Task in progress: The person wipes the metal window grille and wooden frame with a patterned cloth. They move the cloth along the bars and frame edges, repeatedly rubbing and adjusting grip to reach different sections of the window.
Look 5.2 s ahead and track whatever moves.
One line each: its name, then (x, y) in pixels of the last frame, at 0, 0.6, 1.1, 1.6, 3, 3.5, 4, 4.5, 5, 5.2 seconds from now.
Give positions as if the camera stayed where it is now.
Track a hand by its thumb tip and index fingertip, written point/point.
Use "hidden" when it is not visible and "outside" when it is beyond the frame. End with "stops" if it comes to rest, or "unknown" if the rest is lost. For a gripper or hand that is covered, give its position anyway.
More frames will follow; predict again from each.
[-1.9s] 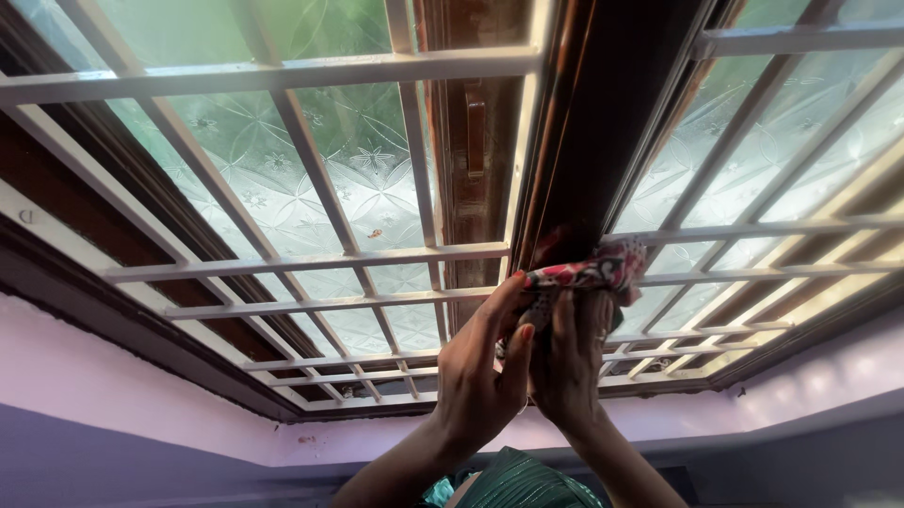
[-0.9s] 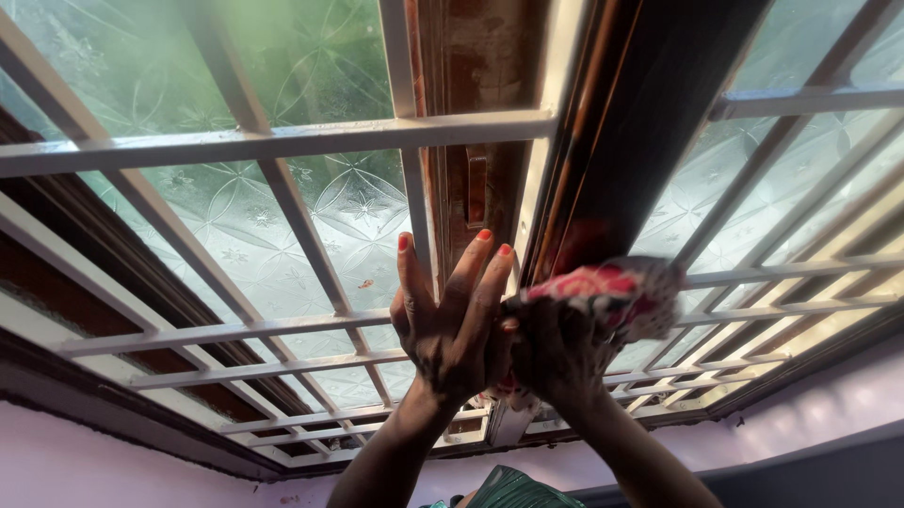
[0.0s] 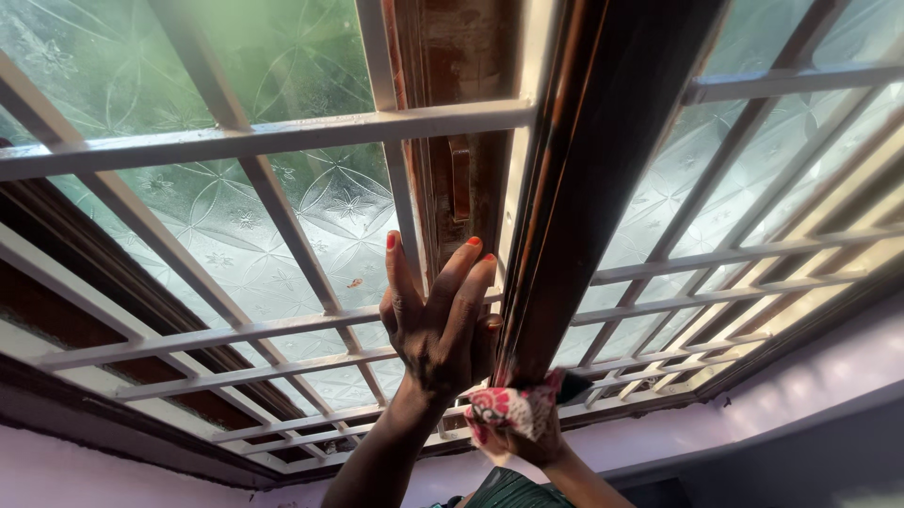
red, white and black patterned cloth: (514, 412) (646, 118) (594, 274) (674, 61) (562, 338) (433, 308) (306, 341) (232, 365) (148, 323) (35, 248)
left hand: (489, 297)/(484, 257) (489, 304)/(479, 256) (530, 336)/(507, 275) (602, 200)/(583, 96) (544, 383)/(543, 340) (434, 376)/(387, 333) (303, 413)/(225, 380) (205, 457)/(120, 429) outside/(102, 495) outside/(91, 486)
right hand: (490, 412)/(490, 390) (525, 223)/(585, 135) (508, 316)/(539, 265) (547, 187)/(602, 116) (508, 358)/(516, 320) (408, 367)/(406, 319) (292, 392)/(270, 347) (241, 422)/(228, 378) (96, 398)/(76, 326) outside

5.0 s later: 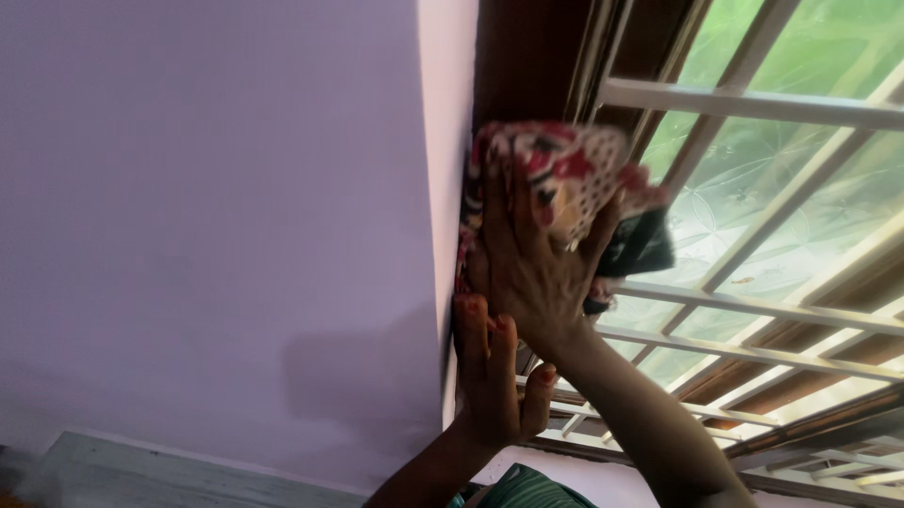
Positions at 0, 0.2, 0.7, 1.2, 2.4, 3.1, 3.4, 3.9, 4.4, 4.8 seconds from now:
red, white and black patterned cloth: (565, 190) (616, 88) (527, 276) (522, 305) (514, 274) (634, 83) (523, 260) (537, 174) (599, 212) (609, 172)
left hand: (541, 367)/(498, 313) (528, 360)/(482, 305) (510, 394)/(479, 333) (510, 391)/(488, 322) (528, 332)/(502, 274) (575, 141)/(531, 78) (549, 285)/(513, 251) (567, 206)/(521, 139) (635, 265)/(615, 208) (618, 209)/(618, 156)
right hand: (484, 241)/(509, 176) (473, 107)/(514, 13) (463, 307)/(478, 268) (475, 333)/(487, 292) (557, 341)/(546, 316) (703, 320)/(721, 279) (696, 324)/(708, 283) (692, 322)/(705, 280) (679, 323)/(696, 273) (676, 325)/(679, 279)

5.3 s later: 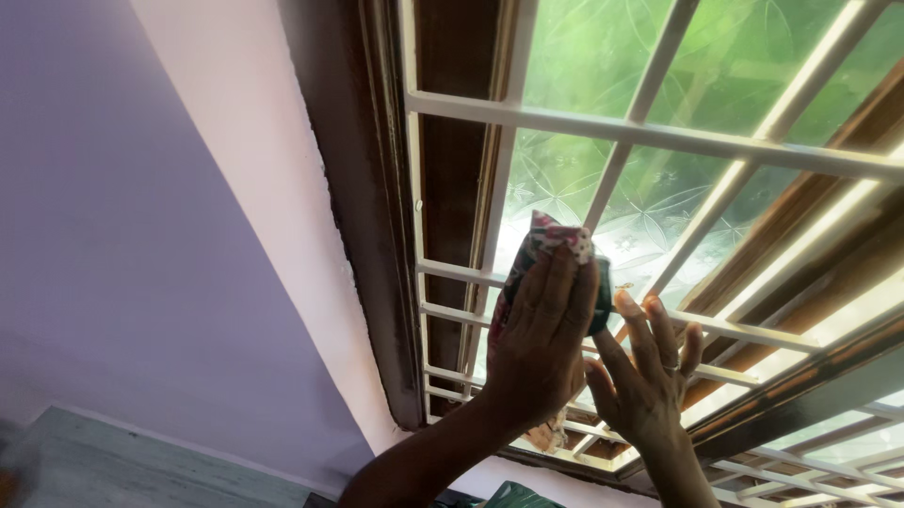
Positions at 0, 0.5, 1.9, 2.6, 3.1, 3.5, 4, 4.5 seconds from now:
red, white and black patterned cloth: (558, 268) (631, 187) (742, 210) (694, 415) (727, 361) (667, 422) (805, 360) (630, 457)
left hand: (574, 303)/(584, 251) (594, 216)/(633, 152) (752, 256)/(815, 200) (671, 407)/(672, 368) (731, 389)/(756, 351) (684, 360)/(706, 340) (673, 368)/(704, 345) (667, 375)/(690, 347)
right hand: (589, 357)/(593, 320) (602, 368)/(601, 331) (724, 372)/(737, 335) (728, 414)/(738, 397) (682, 384)/(766, 376) (636, 429)/(709, 411) (806, 346)/(860, 332) (601, 448)/(617, 424)

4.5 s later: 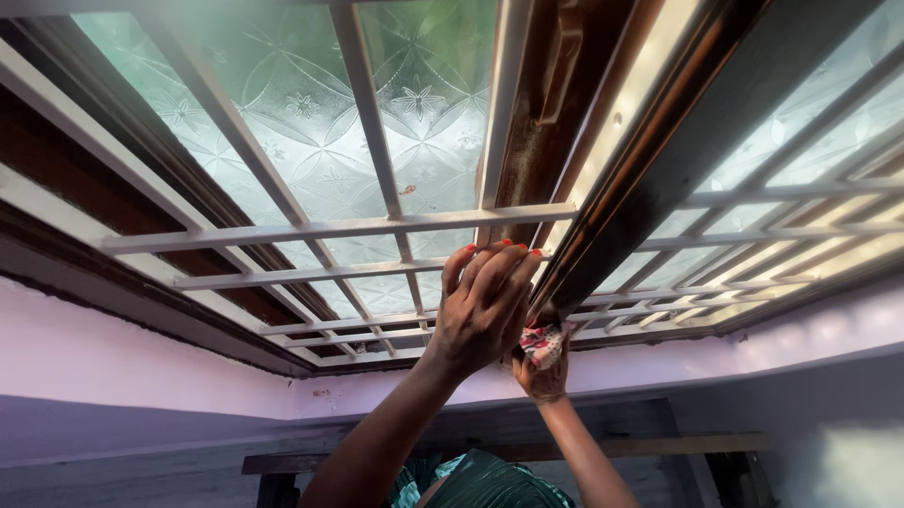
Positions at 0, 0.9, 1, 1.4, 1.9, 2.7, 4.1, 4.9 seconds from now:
red, white and black patterned cloth: (542, 344) (567, 320) (557, 329) (639, 242) (697, 226) outside outside outside
left hand: (525, 287)/(536, 256) (528, 284)/(528, 253) (528, 286)/(527, 254) (530, 290)/(527, 257) (539, 281)/(537, 245) (674, 229)/(679, 195) (728, 238)/(752, 205) (892, 155)/outside
right hand: (516, 344)/(526, 318) (515, 294)/(549, 273) (512, 313)/(539, 292) (563, 242)/(612, 216) (678, 220)/(685, 198) outside outside outside

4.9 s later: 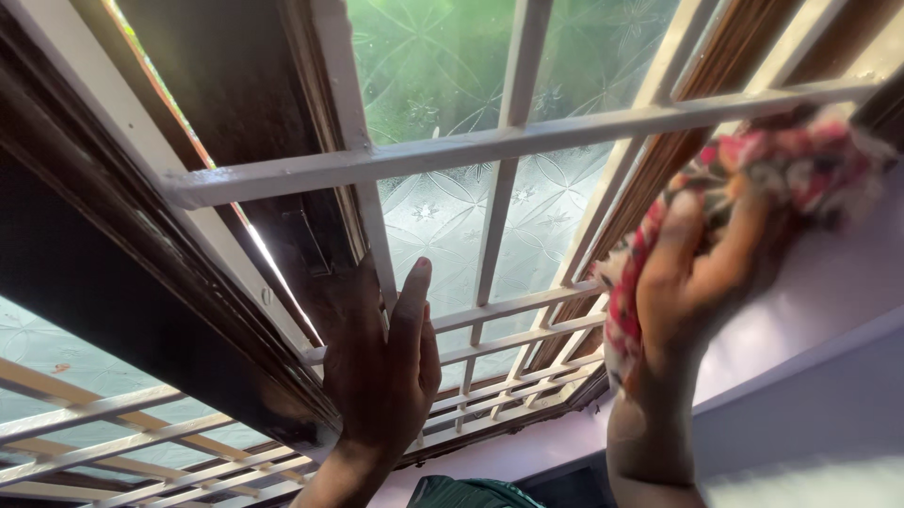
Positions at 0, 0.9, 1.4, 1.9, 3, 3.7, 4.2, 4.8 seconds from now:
red, white and black patterned cloth: (742, 190) (808, 235) outside (651, 356) (629, 396) (698, 365) (656, 362) (766, 339)
left hand: (428, 308)/(424, 264) (426, 312)/(430, 275) (394, 329)/(404, 288) (393, 327)/(409, 287) (419, 334)/(432, 293) (439, 326)/(450, 290) stops
right hand: (708, 210)/(735, 179) (718, 237)/(796, 185) (767, 220)/(884, 187) (608, 353)/(638, 328) (585, 381)/(628, 374) (661, 400)/(679, 378) (631, 348)/(637, 345) (708, 334)/(726, 319)

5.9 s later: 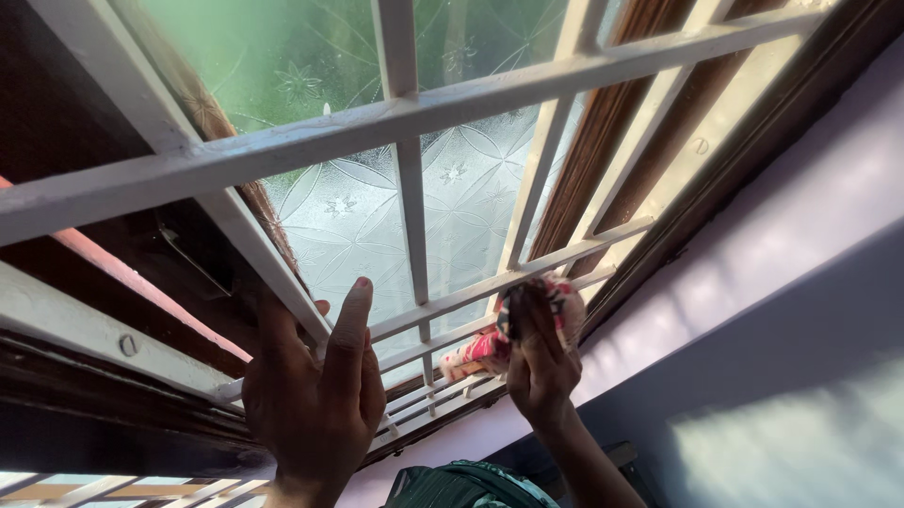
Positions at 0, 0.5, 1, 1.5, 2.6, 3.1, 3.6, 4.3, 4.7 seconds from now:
red, white and black patterned cloth: (525, 322) (528, 351) (405, 474) (704, 482) (716, 331) (510, 448) (534, 355) (456, 505) outside
left hand: (366, 329)/(365, 286) (359, 324)/(358, 284) (356, 322)/(353, 286) (334, 329)/(332, 299) (344, 329)/(349, 292) (347, 331)/(350, 296) (347, 335)/(351, 304) outside/(437, 497) outside
right hand: (524, 327)/(524, 293) (586, 356)/(581, 336) (419, 465)/(410, 442) (471, 430)/(465, 405) (578, 357)/(573, 348) (527, 438)/(517, 425) (519, 437)/(510, 429) (462, 480)/(445, 469) outside/(401, 486)

